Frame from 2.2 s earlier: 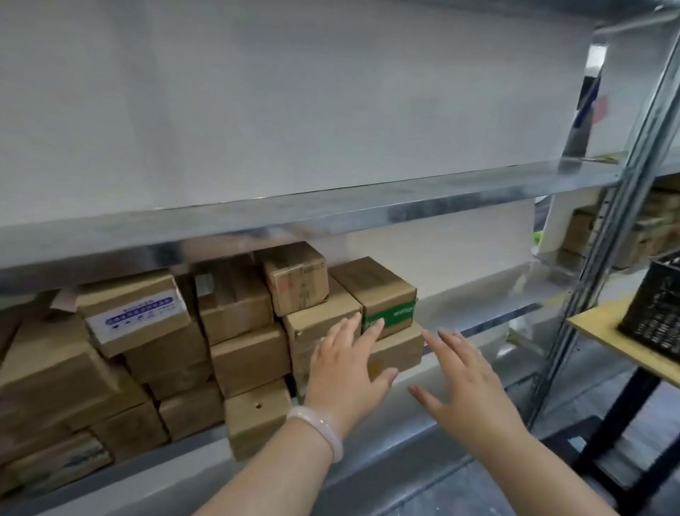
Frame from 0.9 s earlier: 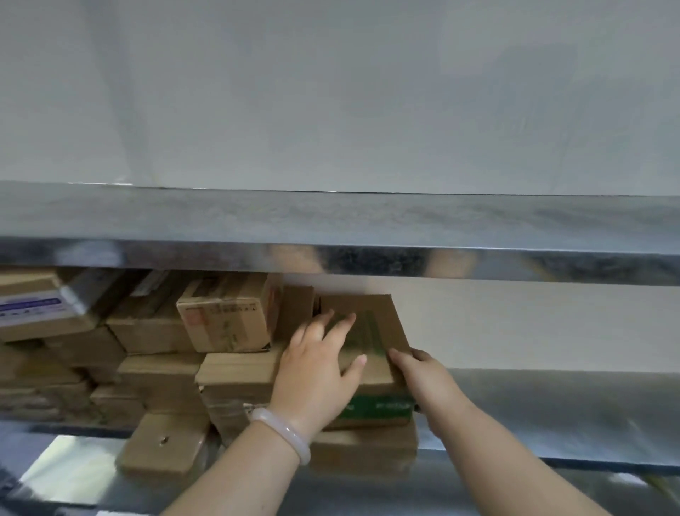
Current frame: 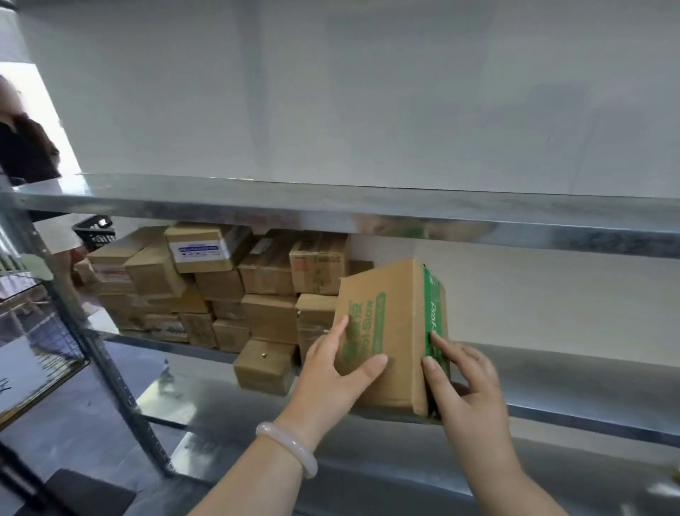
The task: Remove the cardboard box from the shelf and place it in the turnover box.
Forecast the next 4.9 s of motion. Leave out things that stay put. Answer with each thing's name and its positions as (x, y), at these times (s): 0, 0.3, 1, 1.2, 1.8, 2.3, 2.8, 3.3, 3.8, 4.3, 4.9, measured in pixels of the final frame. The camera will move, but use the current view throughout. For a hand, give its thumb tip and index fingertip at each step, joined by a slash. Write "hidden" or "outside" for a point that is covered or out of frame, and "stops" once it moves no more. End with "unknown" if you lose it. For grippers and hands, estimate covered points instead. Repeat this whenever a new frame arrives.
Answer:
cardboard box with green tape and blue note: (390, 338) (276, 393) outside outside outside outside outside outside outside outside hidden
left hand: (386, 355)/(347, 310) (267, 430)/(252, 362) outside outside outside outside outside outside outside outside (204, 341)/(207, 292)
right hand: (423, 362)/(428, 336) (287, 441)/(301, 383) outside/(52, 383) outside/(1, 355) outside outside outside outside outside outside (203, 349)/(230, 294)

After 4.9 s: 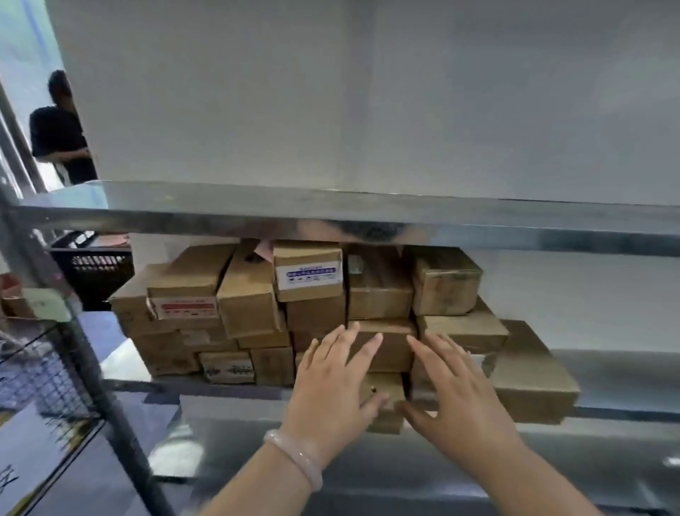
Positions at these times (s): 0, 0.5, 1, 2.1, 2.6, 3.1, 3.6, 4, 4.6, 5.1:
wide plain cardboard box with pink note: (529, 372) (529, 372) (529, 372) (546, 369) (635, 391) (554, 461) outside outside outside outside
left hand: (389, 388)/(380, 326) (520, 363)/(515, 312) (577, 391)/(586, 345) (568, 382)/(534, 349) (654, 419)/(596, 368) outside/(517, 462) outside outside outside unknown
right hand: (394, 399)/(413, 327) (516, 381)/(537, 334) (567, 365)/(585, 338) (584, 377)/(575, 369) outside outside/(611, 437) outside outside outside outside

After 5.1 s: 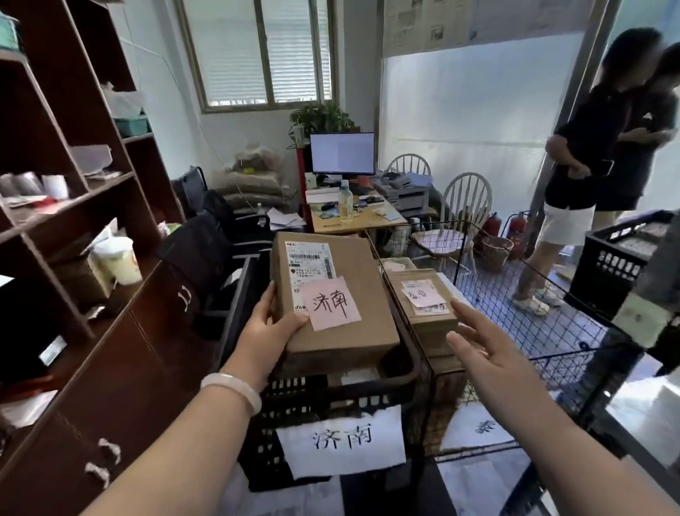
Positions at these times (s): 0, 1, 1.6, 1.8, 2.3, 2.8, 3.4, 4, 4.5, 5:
wide plain cardboard box with pink note: (331, 300) (348, 346) stops
left hand: (307, 311)/(276, 280) (321, 356)/(306, 322) (339, 375)/(330, 317) (338, 375)/(330, 319) (549, 470)/(558, 376) unknown
right hand: (447, 333)/(448, 300) (395, 324)/(399, 301) (404, 342)/(410, 314) (414, 352)/(418, 325) outside/(636, 457) unknown

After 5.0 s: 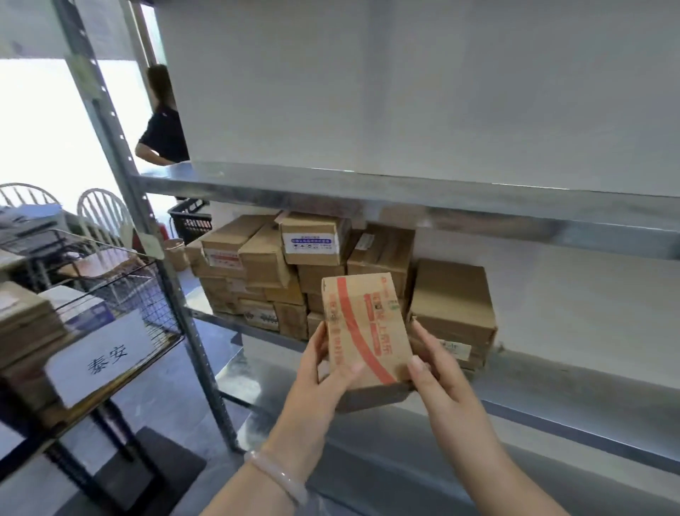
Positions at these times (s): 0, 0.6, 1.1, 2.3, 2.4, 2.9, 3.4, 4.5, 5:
small cardboard box with red print and pink note: (367, 338) (158, 333) outside outside outside outside stops
left hand: (368, 361)/(338, 323) (130, 364)/(111, 330) outside outside outside outside (17, 258)/(2, 237) (240, 305)/(254, 262) (401, 336)/(412, 295)
right hand: (408, 361)/(415, 320) (159, 364)/(186, 306) outside (26, 236)/(29, 220) (26, 241)/(27, 225) (21, 244)/(23, 229) (23, 262)/(38, 233) (247, 309)/(275, 265) (424, 335)/(461, 303)

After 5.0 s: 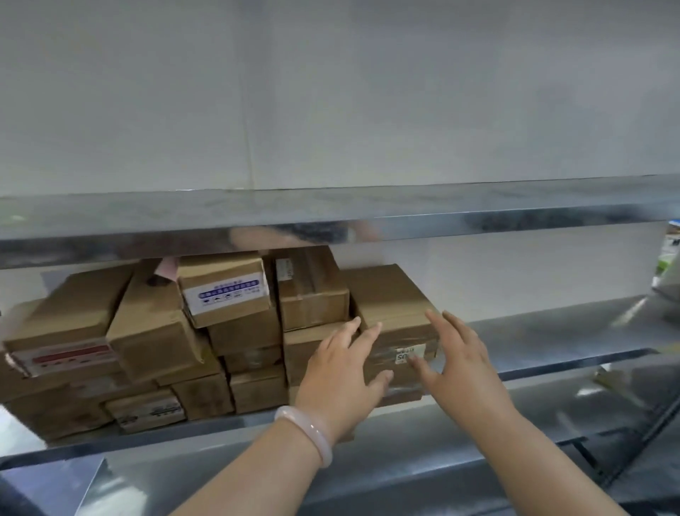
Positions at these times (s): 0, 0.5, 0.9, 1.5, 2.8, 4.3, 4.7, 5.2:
cardboard box with white number sticker and pink note: (391, 314) (393, 312) (420, 317) (426, 390) outside outside outside outside
left hand: (390, 367)/(380, 317) (398, 336)/(371, 304) (413, 344)/(379, 307) (412, 445)/(391, 386) unknown
right hand: (408, 355)/(428, 308) (427, 316)/(429, 310) (460, 360)/(468, 333) (425, 457)/(496, 380) outside outside outside outside

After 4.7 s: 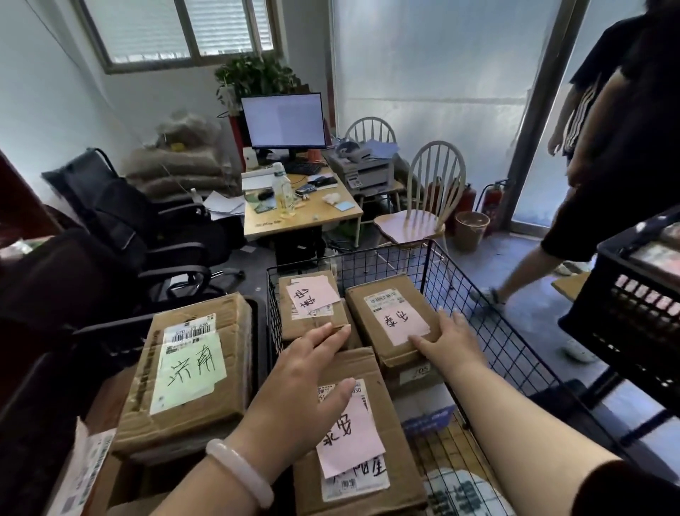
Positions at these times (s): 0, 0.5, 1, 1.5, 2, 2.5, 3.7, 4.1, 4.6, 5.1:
left hand: (355, 375)/(350, 319) (384, 449)/(378, 366) unknown
right hand: (409, 334)/(441, 307) (400, 457)/(442, 368) unknown

